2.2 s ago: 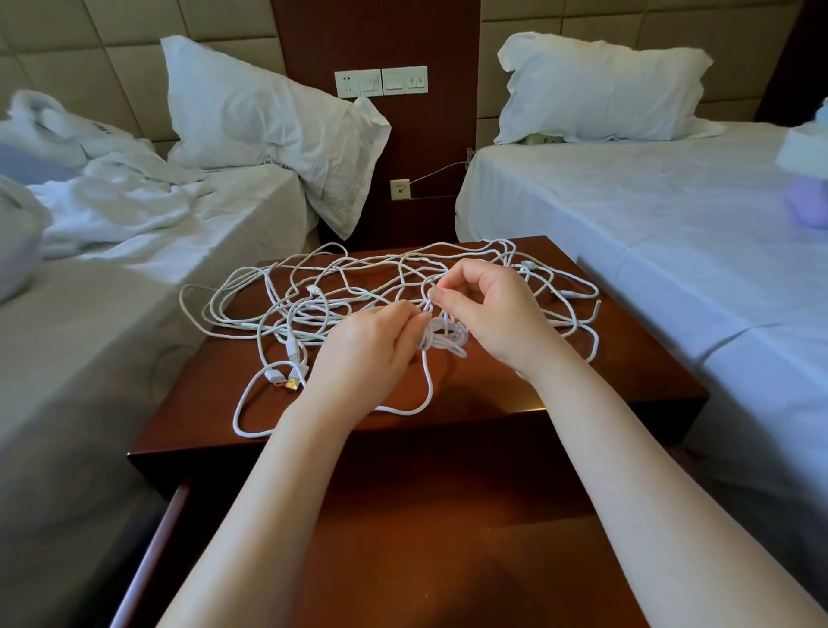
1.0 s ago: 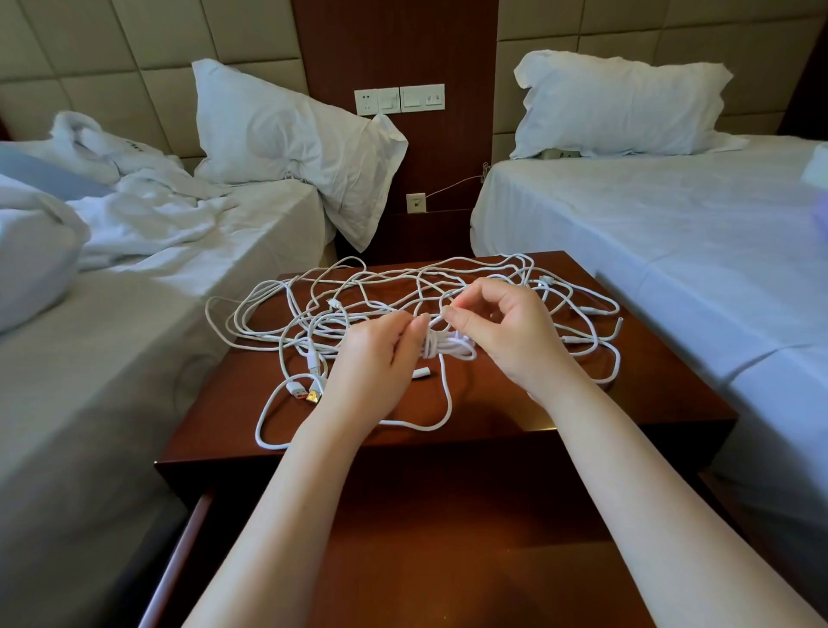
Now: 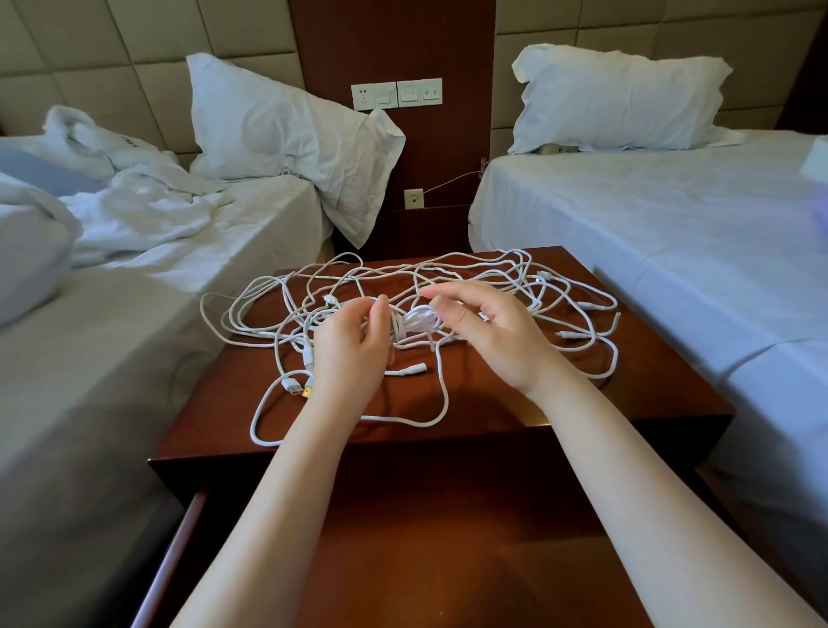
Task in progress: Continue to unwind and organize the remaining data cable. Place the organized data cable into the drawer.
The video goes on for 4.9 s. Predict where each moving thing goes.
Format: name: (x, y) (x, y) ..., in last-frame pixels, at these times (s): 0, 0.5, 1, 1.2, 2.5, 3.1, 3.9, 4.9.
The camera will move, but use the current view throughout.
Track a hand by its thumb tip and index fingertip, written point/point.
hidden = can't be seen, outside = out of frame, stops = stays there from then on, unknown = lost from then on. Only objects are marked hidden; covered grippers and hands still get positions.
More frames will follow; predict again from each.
white data cable: (411, 322) (403, 323) (388, 315) (388, 313) (216, 607) (259, 608) stops
left hand: (379, 294)/(392, 330) (376, 289)/(382, 307) (346, 284)/(366, 308) (348, 281)/(360, 311) (217, 470)/(209, 465) (219, 464)/(218, 475) (231, 454)/(233, 475) (399, 335)/(393, 316)
right hand: (432, 294)/(417, 285) (414, 326)/(432, 329) (419, 332)/(434, 349) (411, 327)/(428, 329) (231, 585)/(236, 549) (254, 563)/(255, 530) (273, 538)/(265, 502) (437, 324)/(426, 304)

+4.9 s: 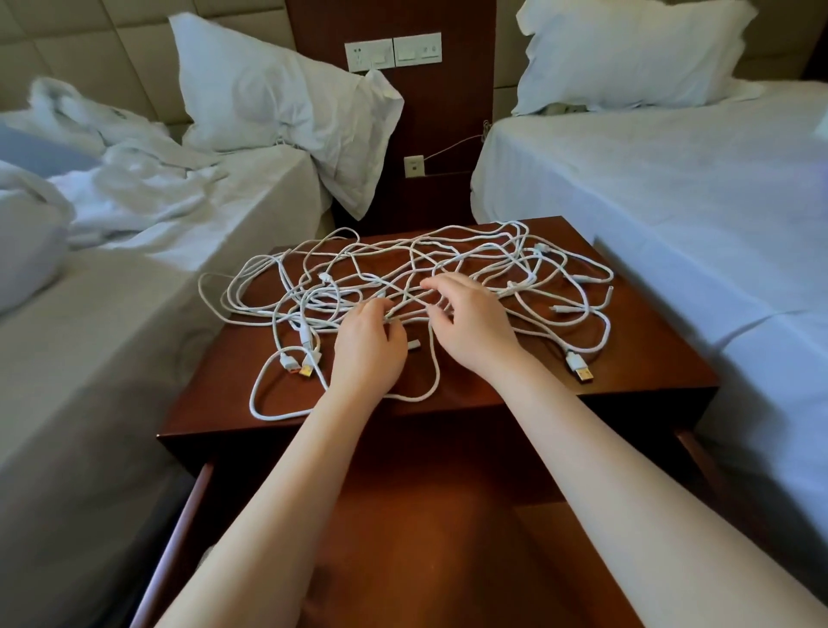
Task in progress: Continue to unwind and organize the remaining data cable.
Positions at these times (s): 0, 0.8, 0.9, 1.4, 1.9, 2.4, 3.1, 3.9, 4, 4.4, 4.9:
white data cable: (436, 369) (437, 357) (430, 354) (367, 370) (384, 362) (392, 372) (366, 333) (398, 326) (406, 322) (392, 303) (398, 305)
left hand: (393, 313)/(387, 294) (363, 363)/(361, 353) (357, 356)/(357, 356) (363, 326)/(357, 342) (340, 298)/(346, 301) (353, 303)/(346, 347) (338, 312)/(343, 337) (384, 317)/(350, 362) (391, 321)/(361, 373) (357, 299)/(329, 349) (358, 313)/(327, 338)
right hand: (431, 301)/(420, 281) (442, 294)/(454, 300) (444, 297)/(449, 297) (381, 322)/(377, 316) (429, 299)/(425, 297) (407, 321)/(423, 326) (391, 333)/(394, 339) (423, 309)/(419, 303) (440, 295)/(433, 297) (446, 281)/(453, 280) (454, 289)/(459, 291)

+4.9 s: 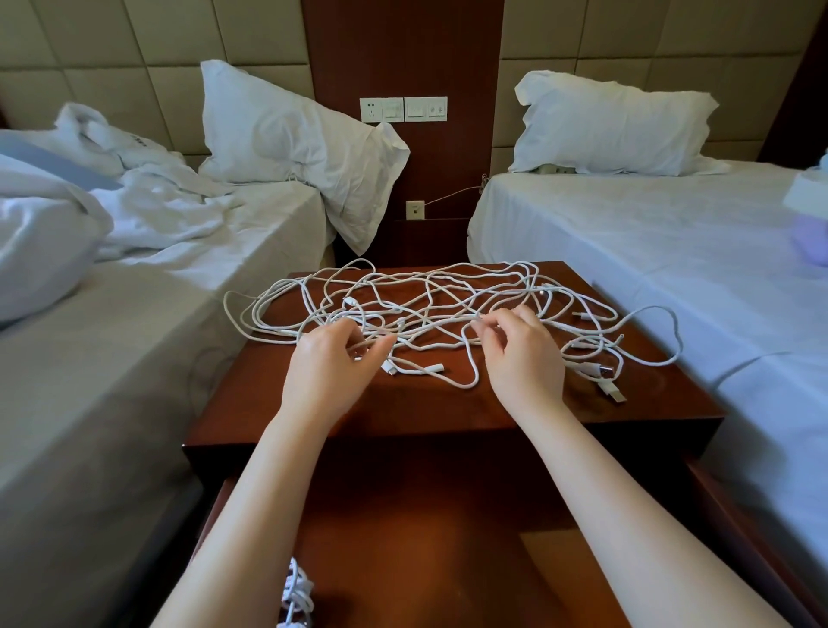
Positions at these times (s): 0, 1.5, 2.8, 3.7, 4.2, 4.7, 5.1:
white data cable: (433, 326) (422, 258) (426, 257) (404, 342) (466, 254) (450, 267) (427, 292)
left hand: (390, 334)/(358, 356) (460, 351)/(463, 332) (461, 362)/(459, 336) (351, 282)/(374, 312) (432, 347)/(437, 311) (474, 345)/(452, 391) (451, 334)/(439, 370)
right hand: (477, 317)/(481, 320) (428, 288)/(427, 301) (433, 288)/(429, 296) (476, 340)/(472, 342) (473, 281)/(465, 291) (484, 302)/(477, 293) (459, 315)/(452, 327)

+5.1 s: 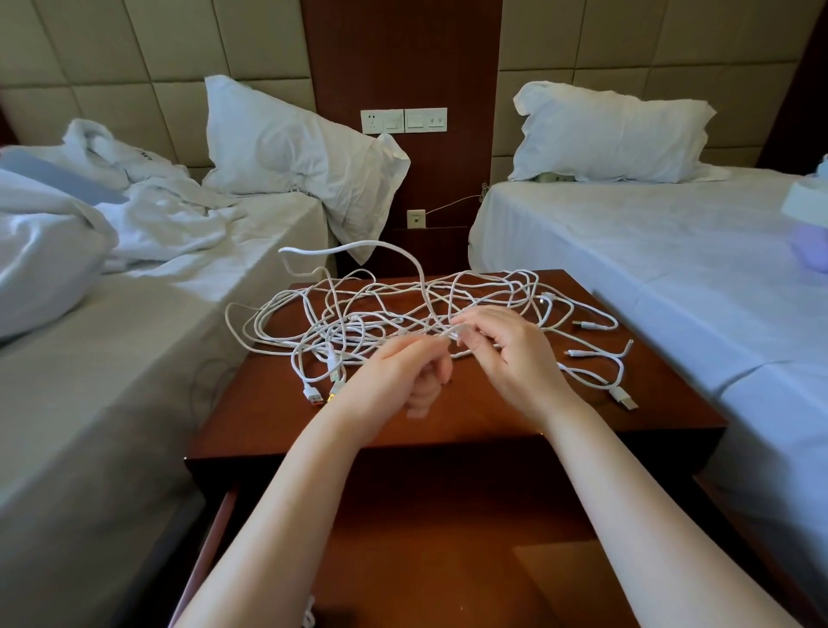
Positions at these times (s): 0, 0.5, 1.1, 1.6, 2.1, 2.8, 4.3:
white data cable: (427, 304) (415, 331) (395, 341) (425, 341) (429, 341) (375, 337) (356, 316)
left hand: (451, 345)/(439, 382) (414, 275)/(452, 307) (342, 303)/(350, 330) (440, 326)/(453, 379) (463, 319)/(470, 354) (354, 291)/(375, 317) (360, 295)/(386, 306)
right hand: (458, 326)/(452, 338) (406, 378)/(420, 395) (424, 339)/(417, 346) (451, 305)/(448, 299) (416, 371)/(422, 408) (427, 340)/(424, 360) (404, 369)/(411, 382)

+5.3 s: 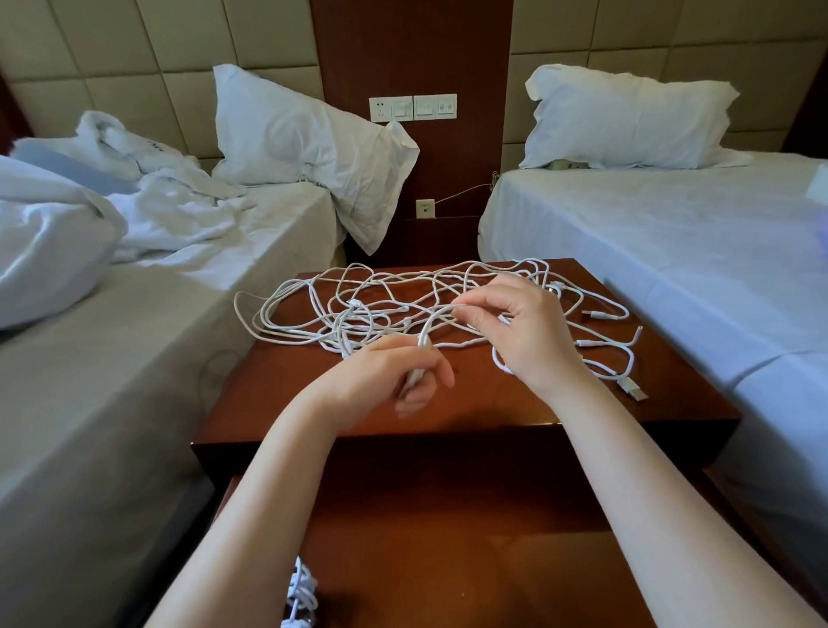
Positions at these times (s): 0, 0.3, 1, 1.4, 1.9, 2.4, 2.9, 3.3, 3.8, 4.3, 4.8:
white data cable: (420, 352) (432, 349) (345, 308) (378, 323) (426, 367) (390, 314) (352, 303) (399, 318) (437, 355) (381, 312) (366, 313)
left hand: (446, 355)/(453, 387) (454, 328)/(479, 358) (365, 298)/(382, 327) (395, 323)/(389, 356) (455, 362)/(454, 397) (387, 273)/(416, 289) (365, 292)/(388, 319) (407, 320)/(405, 346) (459, 338)/(457, 374) (371, 265)/(394, 287) (385, 303)/(392, 337)
right hand: (454, 302)/(451, 297) (442, 339)/(430, 358) (420, 352)/(439, 367) (442, 333)/(438, 324) (446, 313)/(434, 301) (399, 366)/(397, 373) (433, 334)/(441, 349) (434, 316)/(427, 311) (447, 313)/(428, 294) (396, 371)/(394, 385) (443, 327)/(452, 332)

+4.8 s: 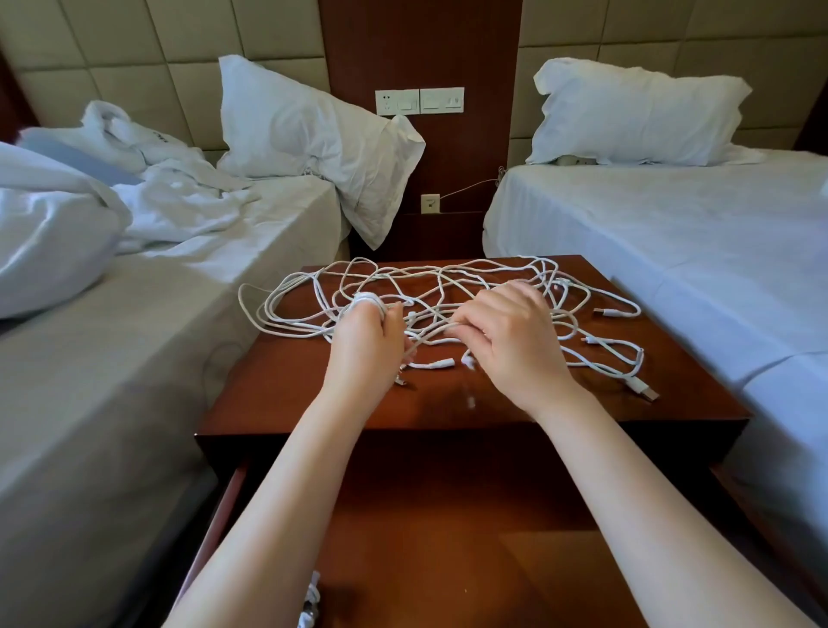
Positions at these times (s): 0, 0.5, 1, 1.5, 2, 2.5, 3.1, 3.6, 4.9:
white data cable: (371, 307) (419, 352) (422, 352) (430, 363) (431, 348) (432, 345) (433, 308) (382, 310) (473, 331)
left hand: (390, 297)/(397, 332) (452, 310)/(439, 369) (448, 343)/(449, 366) (454, 332)/(454, 364) (419, 286)/(425, 334) (413, 283)/(427, 308) (401, 277)/(407, 322) (338, 282)/(367, 315) (451, 294)/(459, 336)
right hand: (448, 322)/(458, 327) (451, 306)/(441, 305) (450, 321)/(418, 324) (443, 309)/(429, 332) (442, 304)/(443, 333) (444, 295)/(461, 333) (453, 269)/(445, 314) (406, 340)/(417, 379) (485, 272)/(489, 314)

